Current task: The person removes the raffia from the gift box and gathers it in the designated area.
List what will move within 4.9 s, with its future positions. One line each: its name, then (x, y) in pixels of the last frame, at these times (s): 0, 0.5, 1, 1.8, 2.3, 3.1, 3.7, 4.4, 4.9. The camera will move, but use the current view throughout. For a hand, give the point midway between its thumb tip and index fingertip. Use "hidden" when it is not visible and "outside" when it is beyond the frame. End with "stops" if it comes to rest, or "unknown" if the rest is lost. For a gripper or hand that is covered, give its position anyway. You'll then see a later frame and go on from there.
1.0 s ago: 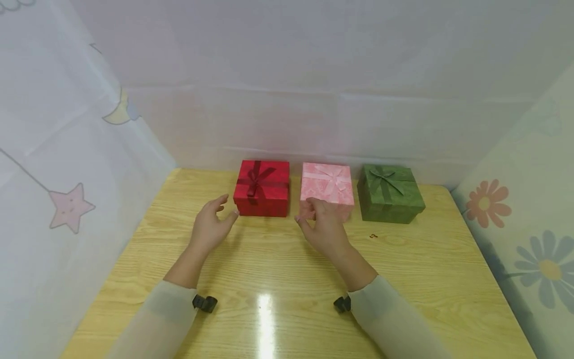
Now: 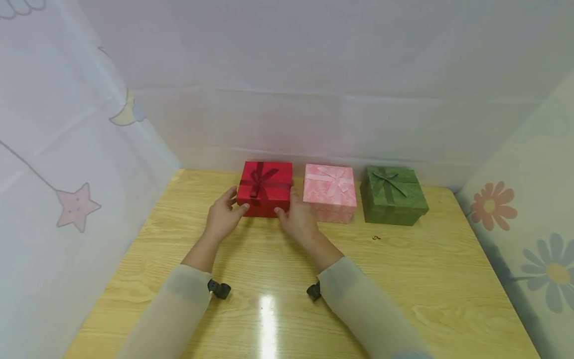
red gift box lid with ribbon bow: (265, 182) (265, 182) (265, 181) (264, 174) (261, 172) (255, 172) (257, 190) (243, 194) (234, 199)
left hand: (234, 194) (236, 194) (235, 193) (233, 186) (227, 183) (221, 182) (217, 185) (208, 199) (201, 205)
right hand: (277, 197) (279, 196) (279, 194) (281, 188) (277, 187) (277, 183) (277, 189) (262, 205) (253, 211)

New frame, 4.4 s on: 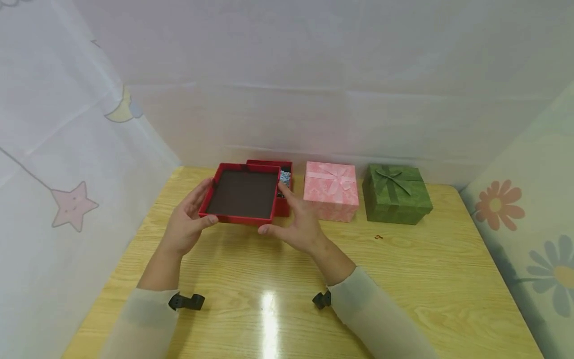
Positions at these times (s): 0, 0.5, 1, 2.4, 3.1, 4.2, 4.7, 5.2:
red gift box lid with ribbon bow: (242, 193) (233, 199) (223, 208) (207, 234) (210, 241) stops
left hand: (207, 198) (199, 204) (189, 216) (173, 243) (177, 248) (176, 238) (191, 223) (208, 208)
right hand: (261, 204) (253, 210) (242, 219) (226, 243) (227, 249) (231, 238) (240, 226) (248, 213)

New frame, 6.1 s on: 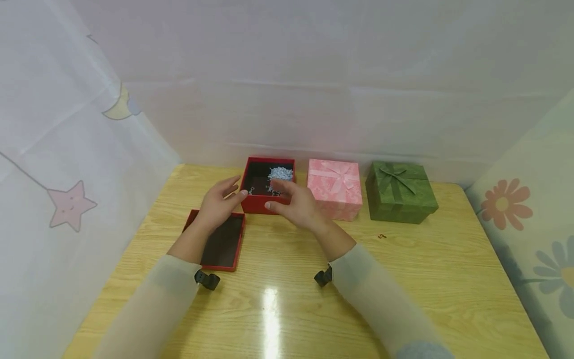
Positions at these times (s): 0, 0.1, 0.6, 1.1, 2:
clump of light blue raffia: (281, 177) (281, 177) (281, 177) (276, 177) (269, 179)
right hand: (261, 192) (261, 190) (264, 180) (264, 174) (259, 176)

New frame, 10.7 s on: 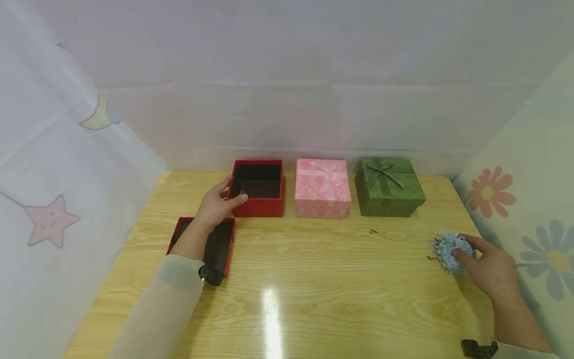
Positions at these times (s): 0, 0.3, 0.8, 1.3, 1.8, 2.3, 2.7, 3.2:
left hand: (232, 185) (233, 181) (246, 179) (260, 184) (270, 188) (282, 188) (287, 191) (291, 194)
right hand: (451, 241) (454, 238) (449, 224) (418, 209) (383, 200) (358, 196) (346, 195) (337, 194)

